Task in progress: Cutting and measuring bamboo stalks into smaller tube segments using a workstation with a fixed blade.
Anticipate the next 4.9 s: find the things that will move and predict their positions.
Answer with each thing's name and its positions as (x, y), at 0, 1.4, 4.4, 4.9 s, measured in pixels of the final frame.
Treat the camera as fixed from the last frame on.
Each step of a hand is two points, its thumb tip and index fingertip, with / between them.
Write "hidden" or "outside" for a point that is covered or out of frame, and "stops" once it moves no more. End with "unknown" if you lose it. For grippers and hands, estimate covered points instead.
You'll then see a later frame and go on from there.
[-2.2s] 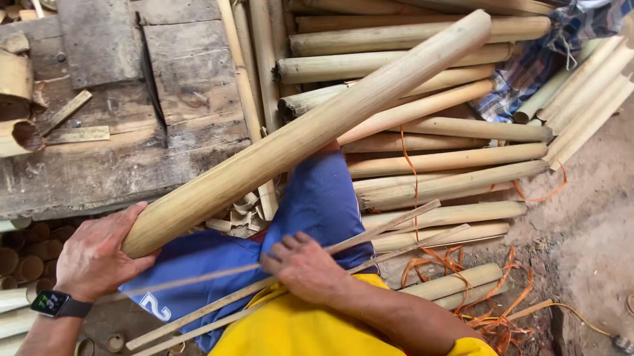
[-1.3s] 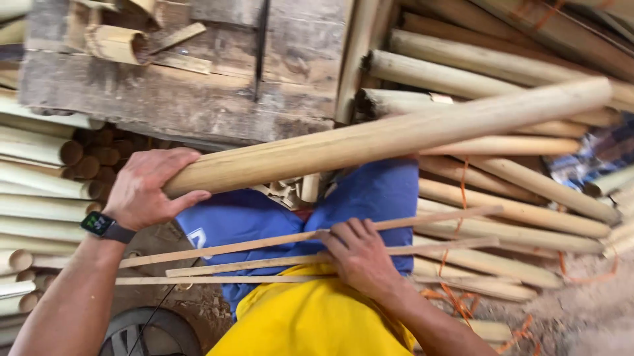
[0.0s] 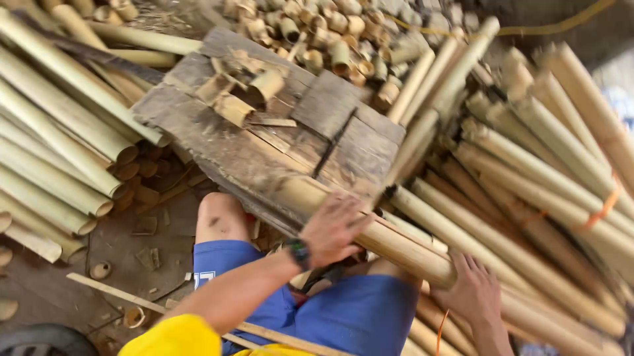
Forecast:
tan bamboo tube: (426, 262) (409, 246) (345, 213) (366, 214)
thin bamboo measuring stick: (421, 240) hidden (350, 200) (374, 205)
left hand: (360, 249)/(376, 213) (375, 249)/(382, 206) (326, 186)/(318, 174) (432, 218)/(439, 164)
right hand: (432, 287)/(454, 248) (455, 302)/(480, 268) unknown

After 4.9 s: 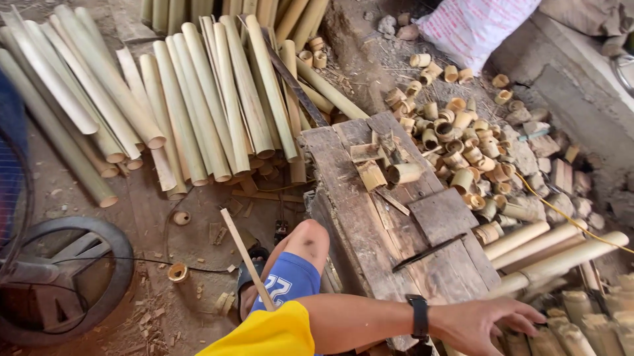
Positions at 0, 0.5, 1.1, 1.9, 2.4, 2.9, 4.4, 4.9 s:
tan bamboo tube: (435, 320) (438, 328) (441, 351) (438, 348) (436, 348) (435, 349) hidden (375, 204)
thin bamboo measuring stick: (441, 317) (444, 328) (450, 350) hidden hidden hidden hidden hidden
left hand: outside/(525, 319) (450, 327)/(440, 319) (407, 342)/(436, 316) (406, 333)/(430, 305) (413, 340)/(438, 312) (410, 343)/(437, 313) (377, 289)/(363, 229) (396, 236)/(385, 217)

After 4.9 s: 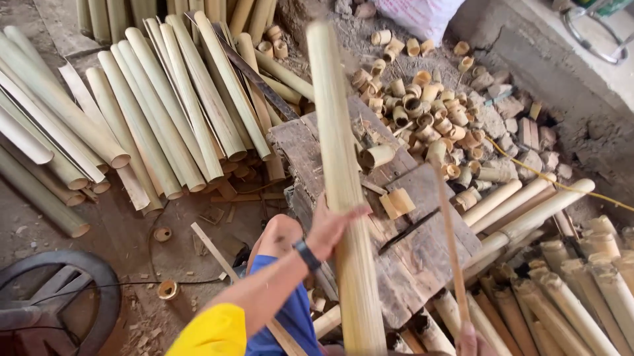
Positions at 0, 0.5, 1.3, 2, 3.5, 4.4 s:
tan bamboo tube: (344, 193) (318, 85) hidden hidden (307, 88) (307, 88)
greenish bamboo tube: hidden hidden outside outside (415, 344) (411, 339)
thin bamboo measuring stick: hidden outside outside outside (427, 341) hidden
left hand: (370, 222)/(358, 204) (333, 126)/(314, 93) outside/(430, 343) (417, 339)/(436, 323) (376, 329)/(410, 313) (383, 325)/(408, 302)

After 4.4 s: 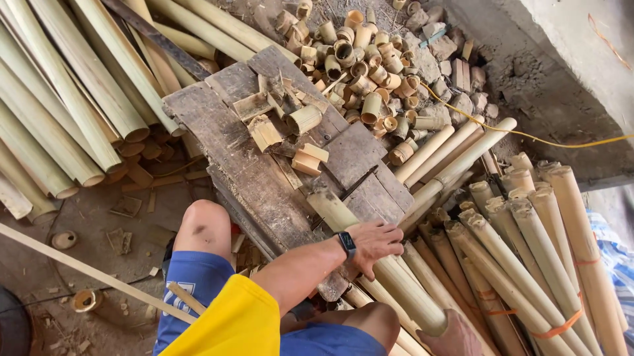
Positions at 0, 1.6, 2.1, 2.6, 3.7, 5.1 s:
greenish bamboo tube: (398, 280) hidden (446, 254) (533, 238) (347, 222) (379, 265)
thin bamboo measuring stick: hidden hidden (466, 242) hidden (355, 220) (389, 259)
left hand: (370, 273)/(393, 248) (355, 246)/(352, 243) (430, 237)/(457, 231) (471, 256)/(483, 211) (304, 168)/(303, 164) (337, 190)/(328, 195)

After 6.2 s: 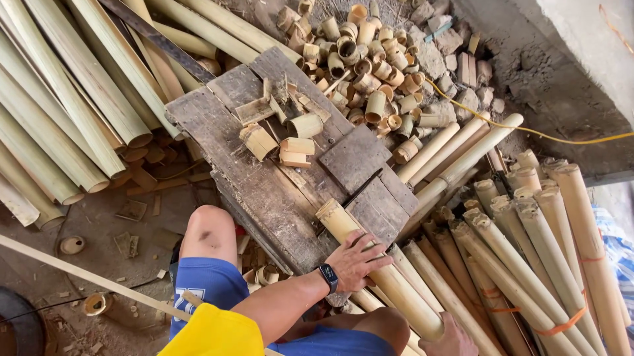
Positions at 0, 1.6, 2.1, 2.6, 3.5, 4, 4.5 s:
greenish bamboo tube: (391, 282) (368, 276) (190, 42) outside stops
thin bamboo measuring stick: hidden (402, 265) (406, 280) (410, 294) (310, 205) hidden hidden
short tan bamboo offcut: (296, 152) (296, 152) (296, 152) (305, 140) hidden hidden hidden
left hand: (365, 278)/(392, 258) (342, 244)/(360, 225) (264, 146)/(243, 122) (308, 142)/(297, 120) (282, 83)/(269, 53) (141, 187)/(134, 176) (183, 221)/(182, 199)

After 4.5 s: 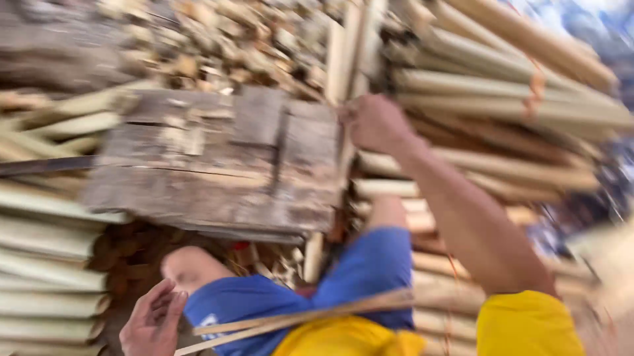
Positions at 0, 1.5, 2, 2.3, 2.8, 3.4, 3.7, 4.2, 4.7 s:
pale orange bamboo tube: hidden (497, 234) (440, 245) (415, 244) (403, 236) (380, 211) (371, 210) (373, 208) (366, 209)
thin bamboo measuring stick: hidden (523, 265) (441, 235) (415, 235) (403, 227) (378, 198) (374, 194) hidden hidden
left hand: (184, 296)/(170, 283) (436, 256)/(423, 247) unknown
right hand: (351, 128)/(351, 119) (540, 331)/(542, 324) (464, 248)/(462, 237) (430, 242)/(428, 230) (429, 234)/(428, 221) (418, 228)/(417, 200) (425, 230)/(423, 197) (435, 229)/(441, 197) (425, 230)/(433, 203)

